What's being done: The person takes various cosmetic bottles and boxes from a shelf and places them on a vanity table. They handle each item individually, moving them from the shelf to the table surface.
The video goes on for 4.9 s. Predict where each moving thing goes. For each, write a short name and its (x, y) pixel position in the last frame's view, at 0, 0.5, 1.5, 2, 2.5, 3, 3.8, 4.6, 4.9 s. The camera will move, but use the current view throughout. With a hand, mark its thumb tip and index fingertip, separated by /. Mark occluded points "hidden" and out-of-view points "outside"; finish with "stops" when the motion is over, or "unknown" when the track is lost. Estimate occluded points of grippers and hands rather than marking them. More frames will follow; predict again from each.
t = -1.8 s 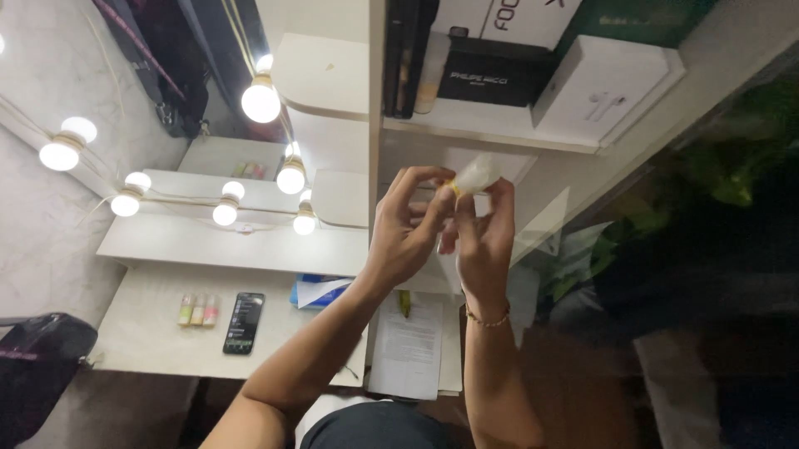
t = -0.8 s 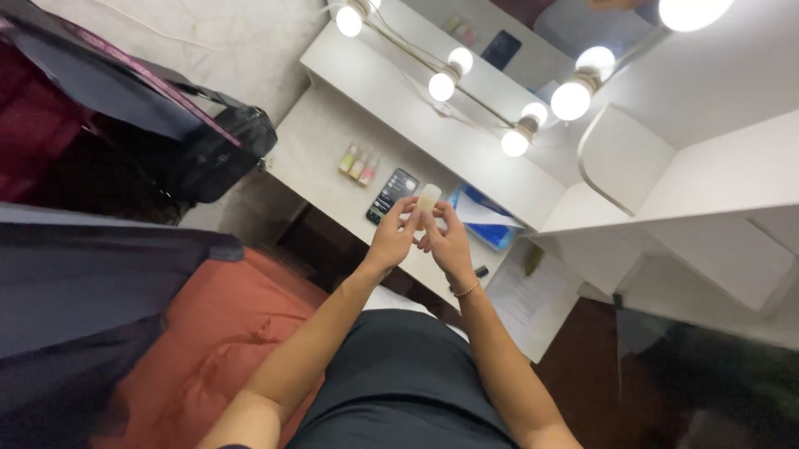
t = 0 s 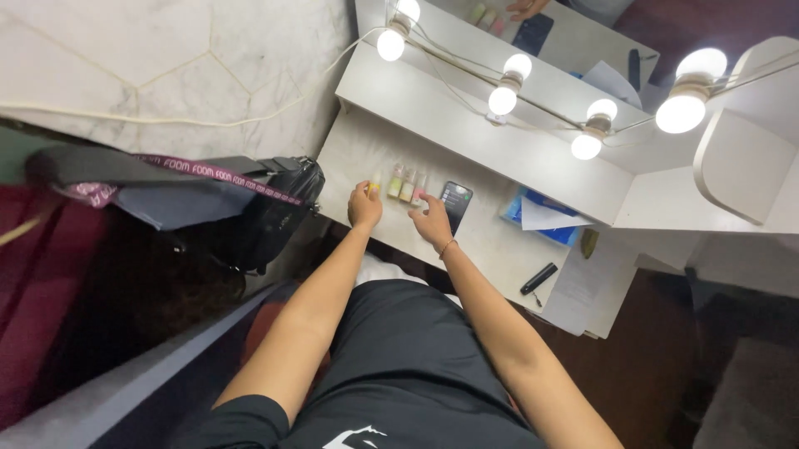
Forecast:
small bottle with yellow label: (375, 185) (388, 180) (402, 182) stops
left hand: (374, 188)/(368, 184) (388, 184)/(382, 183) (389, 186)/(395, 181) (411, 198)/(409, 207) (492, 203)/(500, 214) (699, 308)/(702, 288) outside outside outside
right hand: (410, 211)/(421, 196) (406, 207)/(419, 189) (414, 211)/(424, 196) (436, 198)/(429, 208) (531, 217)/(518, 210) (679, 316)/(705, 304) outside outside outside

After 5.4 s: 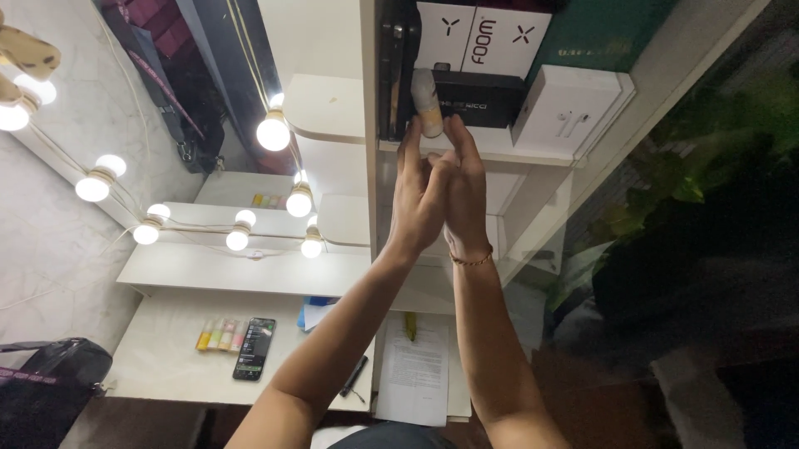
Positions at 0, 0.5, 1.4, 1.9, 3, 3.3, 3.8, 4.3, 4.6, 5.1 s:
frosted bottle with pale orange label: (427, 104) (432, 146) (355, 307) (234, 324) (190, 336) (189, 328) (190, 330) (193, 336) stops
left hand: (449, 161)/(419, 121) (443, 185)/(422, 145) (349, 298)/(348, 282) (229, 329)/(225, 320) (193, 344)/(187, 329) (193, 336)/(188, 319) (198, 342)/(192, 330) (207, 336)/(206, 336) (209, 301)/(192, 328) (259, 305)/(269, 294)
right hand: (449, 147)/(458, 122) (436, 173)/(446, 153) (361, 304)/(355, 283) (236, 329)/(241, 317) (208, 344)/(219, 333) (209, 347)/(217, 337) (214, 344)/(219, 336) (212, 335)/(218, 340) (229, 307)/(216, 331) (285, 310)/(284, 308)

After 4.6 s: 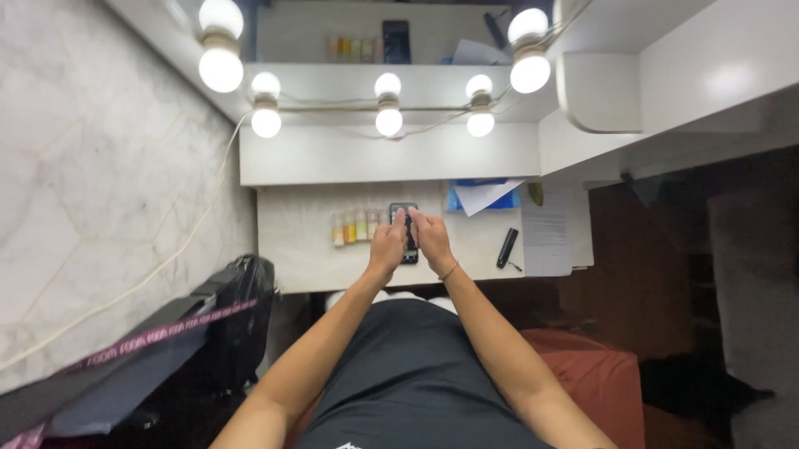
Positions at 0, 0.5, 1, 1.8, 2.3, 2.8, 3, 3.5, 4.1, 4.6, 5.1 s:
white earbuds box: hidden hidden outside outside outside outside outside outside outside (541, 204) (401, 197)
left hand: (402, 209)/(399, 242) (547, 230)/(547, 214) (760, 211)/(743, 173) outside outside outside outside outside outside (524, 215)/(507, 190) (400, 215)/(377, 204)
right hand: (413, 210)/(413, 239) (557, 227)/(552, 225) (759, 206)/(758, 180) outside outside outside outside outside outside (565, 209)/(569, 167) (421, 215)/(426, 188)

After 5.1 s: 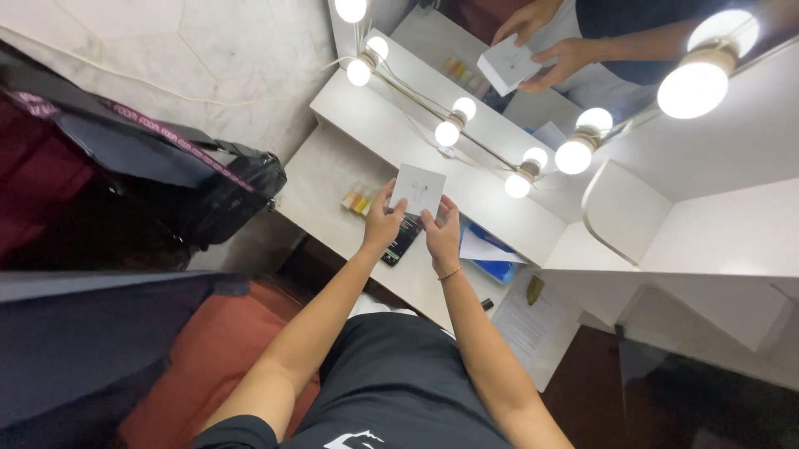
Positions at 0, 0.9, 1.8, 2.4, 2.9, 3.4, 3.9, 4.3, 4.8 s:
white earbuds box: (418, 191) (395, 134) stops
left hand: (407, 199)/(396, 181) (379, 147)/(371, 127) (485, 212)/(464, 228) (662, 335)/(631, 358) outside outside outside outside outside
right hand: (422, 211)/(442, 197) (392, 165)/(413, 148) (503, 237)/(488, 262) (690, 359)/(666, 384) outside outside outside outside outside

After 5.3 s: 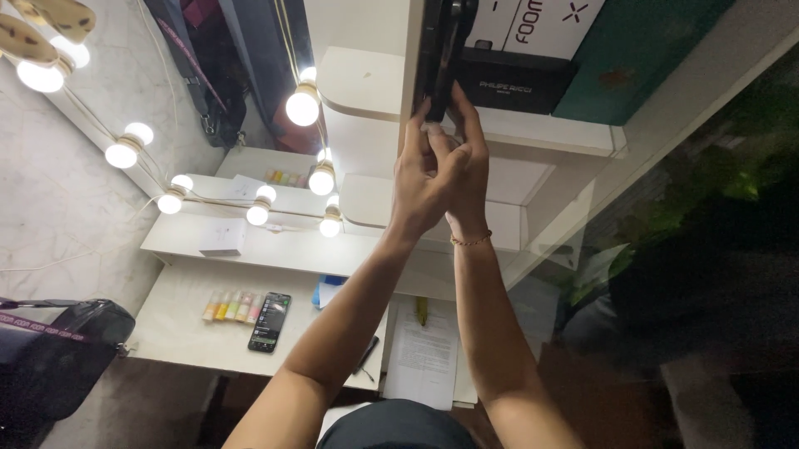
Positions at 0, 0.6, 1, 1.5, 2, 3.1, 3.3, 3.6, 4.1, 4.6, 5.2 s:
black phone case: (446, 55) (442, 90) (426, 177) (347, 289) (260, 309) (192, 292) stops
left hand: (468, 146)/(428, 94) (447, 162)/(435, 148) (415, 207)/(408, 200) (334, 283)/(341, 295) (213, 295)/(230, 304) (171, 299)/(170, 290) (171, 298)/(180, 296) (184, 296)/(186, 316) (221, 250)/(210, 279) (289, 261)/(311, 247) (378, 289)/(392, 273)
right hand: (435, 135)/(458, 99) (440, 159)/(448, 137) (438, 197)/(455, 182) (336, 278)/(329, 271) (259, 312)/(269, 291) (163, 304)/(184, 289) (174, 308)/(189, 296) (191, 290)/(193, 294) (283, 261)/(268, 275) (336, 288)/(358, 272) (421, 297)/(429, 277)

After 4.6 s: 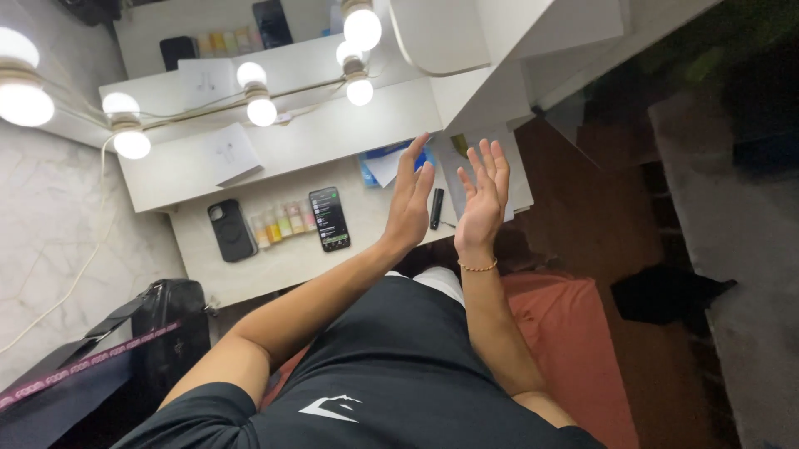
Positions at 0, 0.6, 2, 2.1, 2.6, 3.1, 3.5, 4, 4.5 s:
clear phone case: outside outside outside outside outside outside outside outside (467, 155)
left hand: (428, 165)/(427, 135) (541, 155)/(529, 127) outside outside outside outside outside (752, 19)/(753, 8) (456, 170)/(460, 164)
right hand: (483, 172)/(494, 142) (575, 142)/(564, 115) outside outside outside outside outside (675, 24)/outside (460, 160)/(458, 151)

